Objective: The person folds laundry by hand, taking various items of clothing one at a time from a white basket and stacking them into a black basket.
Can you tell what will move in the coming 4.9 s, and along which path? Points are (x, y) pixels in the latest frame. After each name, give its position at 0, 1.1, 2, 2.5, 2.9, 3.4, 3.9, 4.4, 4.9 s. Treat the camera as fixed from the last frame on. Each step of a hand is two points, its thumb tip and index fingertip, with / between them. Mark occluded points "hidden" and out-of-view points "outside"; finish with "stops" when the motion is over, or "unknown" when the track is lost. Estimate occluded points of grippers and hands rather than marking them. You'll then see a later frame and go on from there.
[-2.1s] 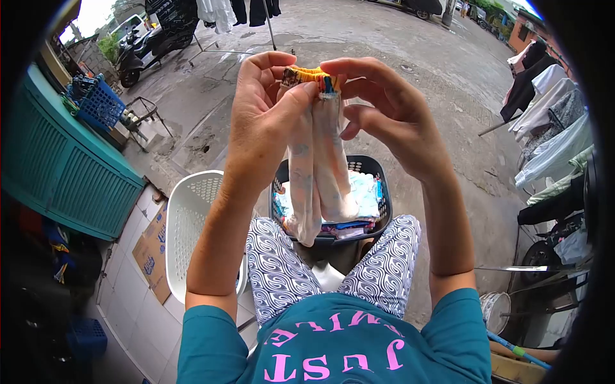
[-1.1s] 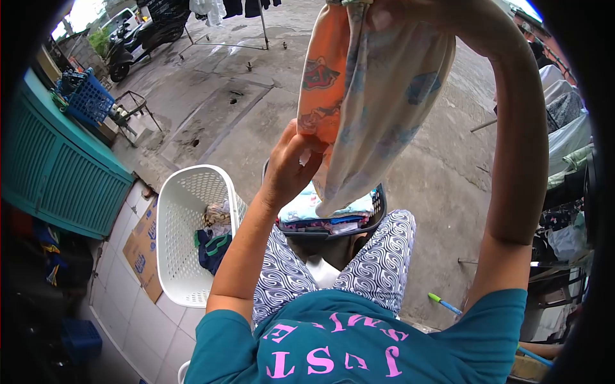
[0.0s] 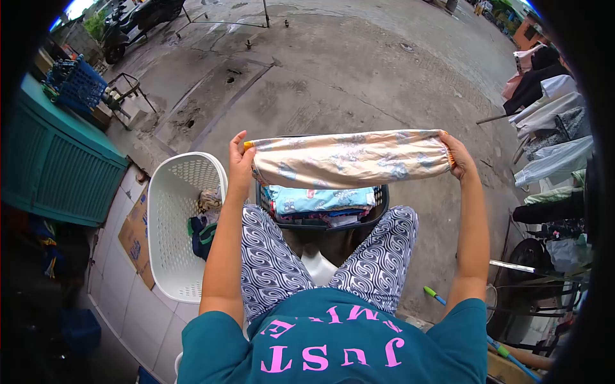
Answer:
cream printed pants with yellow-orange waistband: (351, 159) (308, 192) (315, 182) (325, 199) stops
navy shirt with green collar: (203, 237) (210, 238) (202, 224) (281, 230) (376, 230) (387, 170) (332, 97) (363, 38) (346, 231)
left hand: (252, 147)/(246, 133) (194, 223)/(190, 218) (191, 215)/(189, 207) (260, 203)/(239, 150) (284, 204)/(284, 183) (214, 146)/(214, 139) (199, 58)/(202, 58) outside (282, 272)/(286, 271)
right hand: (440, 131)/(434, 136) (313, 198)/(321, 178) (298, 198)/(294, 187) (274, 192)/(275, 150) (431, 160)/(439, 125) (468, 126)/(469, 108) (452, 70)/(445, 58) (470, 23)/(470, 13) (428, 265)/(431, 253)

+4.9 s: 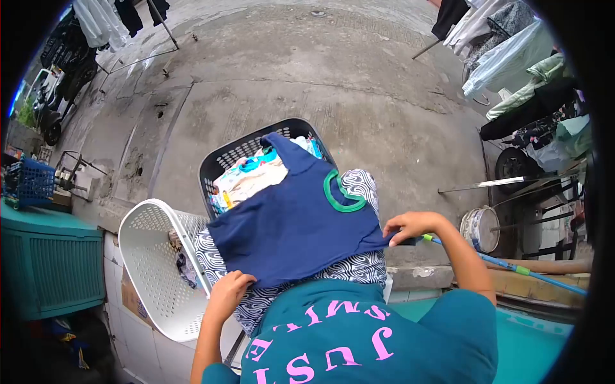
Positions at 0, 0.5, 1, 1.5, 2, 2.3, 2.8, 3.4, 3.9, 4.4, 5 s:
navy shirt with green collar: (293, 221) (291, 242) (294, 227) (225, 93) (181, 67) (199, 94) (226, 141) (221, 155) (209, 154) (239, 144) (216, 109)
left hand: (248, 284)/(251, 281) (242, 269)/(226, 259) (223, 263)/(205, 231) (109, 153)/(100, 128) (70, 140)/(62, 118) (84, 173)/(81, 170) (176, 184)/(107, 129) (173, 125)/(159, 116) (151, 126)/(134, 121) (186, 124)/(176, 97) (153, 149)/(161, 133)
right hand: (394, 223)/(393, 209) (328, 202)/(337, 191) (335, 189)/(328, 166) (301, 47)/(283, 30) outside (257, 22)/(253, 22) (143, 124)/(135, 115) (187, 158)/(192, 105) (183, 147)/(172, 108) (204, 135)/(176, 98) (176, 89)/(182, 71)

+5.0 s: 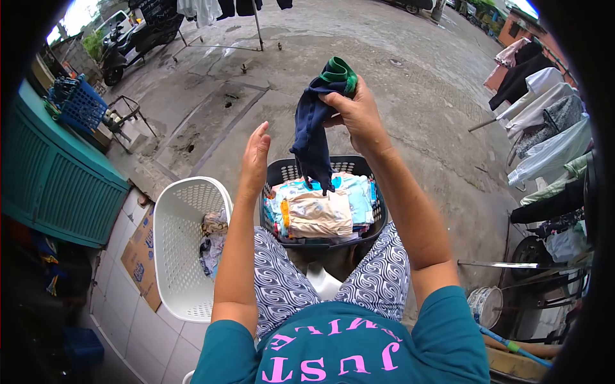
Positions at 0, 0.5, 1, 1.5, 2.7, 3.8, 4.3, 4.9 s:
navy shirt with green collar: (315, 125) (326, 189) (320, 201) (317, 194) (325, 190) stops
light blue printed pants: hidden (223, 255) (223, 255) (223, 255) (205, 244) (270, 143) (331, 121) (277, 163)
left hand: (264, 134)/(268, 124) (307, 206)/(297, 194) (310, 218)/(296, 200) (304, 207)/(289, 192) (206, 249)/(206, 246) (228, 92)/(230, 75) (303, 63)/(289, 66) (232, 112)/(235, 102)
right hand: (323, 97)/(328, 84) (372, 191)/(388, 174) (338, 205)/(355, 192) (339, 192)/(353, 180) (289, 246)/(286, 235) (272, 83)/(270, 70) (348, 55)/(339, 45) (253, 84)/(249, 69)

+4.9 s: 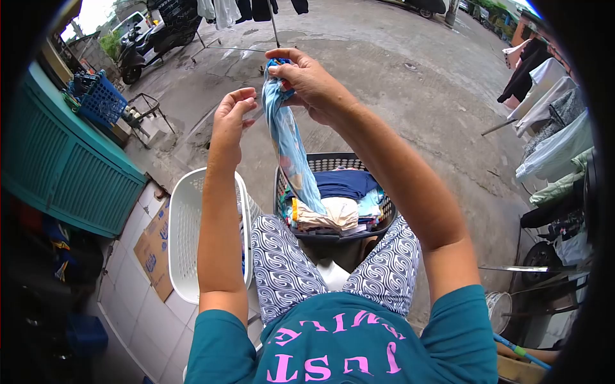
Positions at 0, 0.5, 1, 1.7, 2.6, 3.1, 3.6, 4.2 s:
light blue printed pants: (288, 144) (339, 162) (332, 195) stops
pale pink cartoon-print pants: (226, 249) (226, 249) (226, 249) (226, 244) (191, 231) (135, 183) (269, 73) (297, 81)
left hand: (250, 99)/(253, 91) (223, 154)/(223, 147) (203, 205)/(204, 201) (233, 260)/(231, 257) (197, 212)/(203, 202) (102, 132)/(96, 113) outside (278, 87)/(268, 65)
right hand: (269, 73)/(265, 62) (401, 131)/(400, 117) (366, 164)/(373, 153) (318, 240)/(312, 230) (215, 204)/(194, 185) (192, 106)/(184, 92) outside (248, 4)/(255, 6)

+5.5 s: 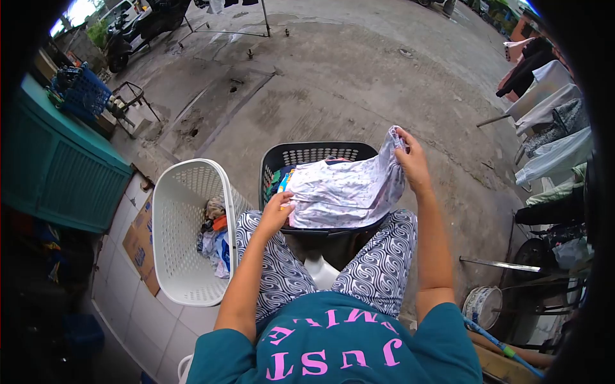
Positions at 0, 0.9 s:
left hand: (293, 207)/(291, 195) (220, 248)/(221, 242)

